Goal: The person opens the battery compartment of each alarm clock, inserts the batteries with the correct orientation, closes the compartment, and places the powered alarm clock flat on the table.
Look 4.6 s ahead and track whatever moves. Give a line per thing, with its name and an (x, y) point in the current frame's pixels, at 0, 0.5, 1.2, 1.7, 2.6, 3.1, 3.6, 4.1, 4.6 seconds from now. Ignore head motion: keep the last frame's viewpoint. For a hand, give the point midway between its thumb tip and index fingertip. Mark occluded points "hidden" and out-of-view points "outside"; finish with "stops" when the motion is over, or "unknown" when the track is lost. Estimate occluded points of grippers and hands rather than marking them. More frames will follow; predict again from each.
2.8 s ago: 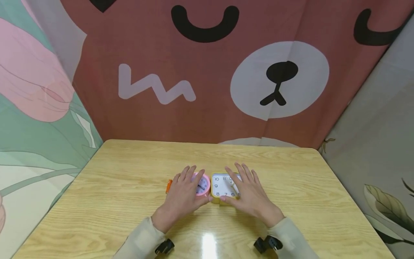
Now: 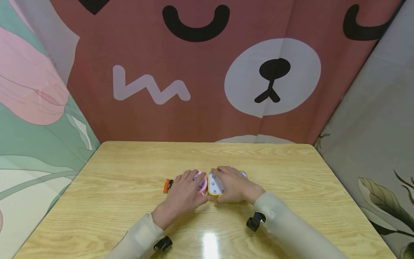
yellow rectangular alarm clock: (227, 185) (227, 184) (228, 183) (228, 183) (230, 180) (230, 179) (230, 179) (231, 179) (234, 179)
right hand: (215, 185) (216, 181) (218, 176) (218, 176) (224, 172) (227, 170) (228, 169) (231, 169) (235, 168)

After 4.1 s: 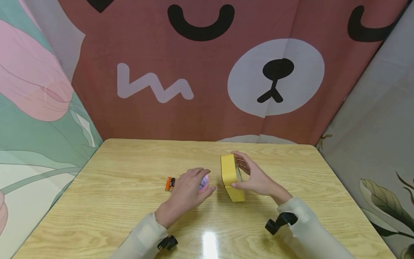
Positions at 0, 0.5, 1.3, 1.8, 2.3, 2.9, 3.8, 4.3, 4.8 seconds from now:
yellow rectangular alarm clock: (233, 178) (236, 178) (241, 178) (241, 178) (242, 179) (242, 179) (241, 179) (236, 180) (237, 182)
left hand: (214, 180) (215, 180) (221, 180) (222, 180) stops
right hand: (233, 168) (238, 167) (244, 169) (247, 169) (247, 169) (239, 169) (238, 170) (237, 171) (244, 173)

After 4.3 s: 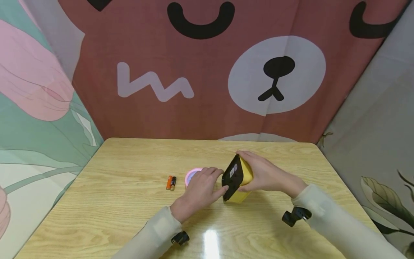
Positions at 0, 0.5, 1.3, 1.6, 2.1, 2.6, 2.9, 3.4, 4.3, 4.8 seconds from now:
yellow rectangular alarm clock: (237, 178) (238, 180) (241, 182) (243, 184) (244, 186) stops
right hand: (238, 170) (244, 172) (253, 176) (255, 178) (257, 183) stops

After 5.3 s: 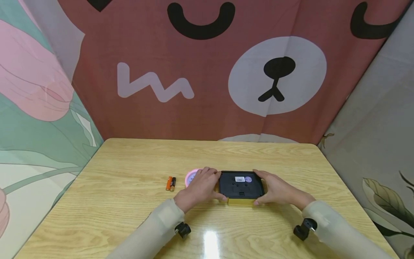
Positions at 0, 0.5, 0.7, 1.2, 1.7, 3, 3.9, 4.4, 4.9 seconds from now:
right hand: (254, 186) (252, 185) (252, 185) (251, 180) (245, 180) (241, 190) (243, 193) stops

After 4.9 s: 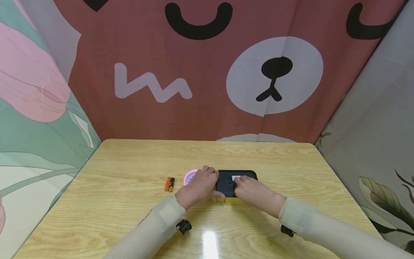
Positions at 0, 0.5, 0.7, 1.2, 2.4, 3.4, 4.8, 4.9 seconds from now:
black battery cover: (234, 186) (234, 186) (235, 185) (235, 184) (237, 183) hidden (273, 188) (273, 189)
right hand: (245, 191) (245, 191) (246, 191) (246, 191) (247, 183) (266, 179) (285, 191) (285, 192)

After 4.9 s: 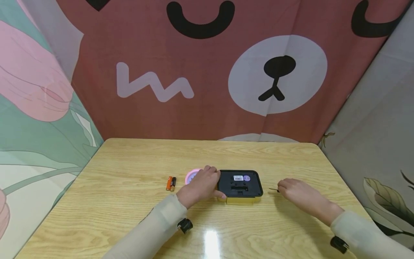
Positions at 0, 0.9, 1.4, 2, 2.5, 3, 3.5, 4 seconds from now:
black battery cover: (275, 190) (276, 196) (276, 197) (277, 198) stops
right hand: (287, 192) (288, 197) (287, 197) (284, 203) (276, 195) (264, 186) (256, 184) (253, 184)

